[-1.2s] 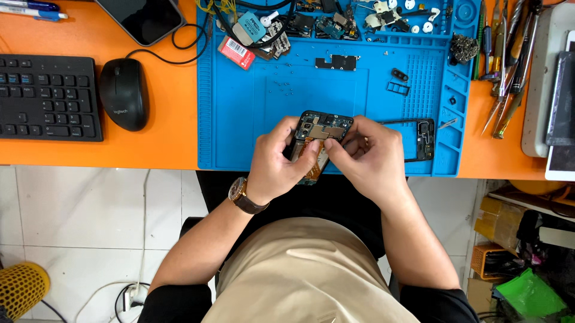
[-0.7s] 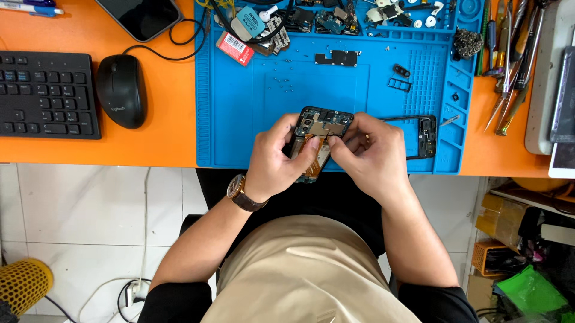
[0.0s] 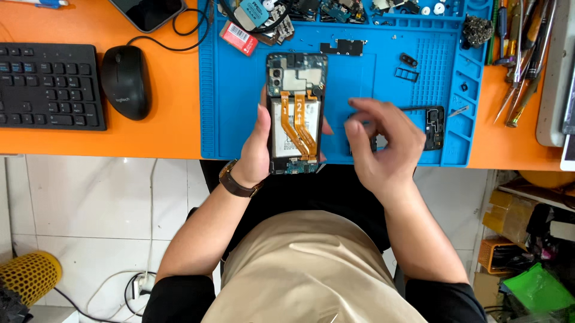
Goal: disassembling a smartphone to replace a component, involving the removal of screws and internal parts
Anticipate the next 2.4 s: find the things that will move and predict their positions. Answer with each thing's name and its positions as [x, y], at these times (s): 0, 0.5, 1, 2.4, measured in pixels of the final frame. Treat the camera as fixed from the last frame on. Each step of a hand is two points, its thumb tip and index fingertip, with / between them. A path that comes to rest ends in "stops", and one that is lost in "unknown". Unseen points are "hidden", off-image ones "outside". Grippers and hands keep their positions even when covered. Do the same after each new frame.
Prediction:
opened smartphone with orange ribbon cables: [296, 114] [280, 101] [281, 104] [286, 106]
black phone midframe: [402, 128] [402, 128] [402, 128] [423, 114]
left hand: [256, 109]/[304, 81] [247, 98]/[274, 65] [252, 104]/[273, 70] [249, 115]/[281, 72]
right hand: [349, 123]/[347, 107] [304, 165]/[313, 147] [301, 162]/[306, 148] [440, 126]/[451, 129]

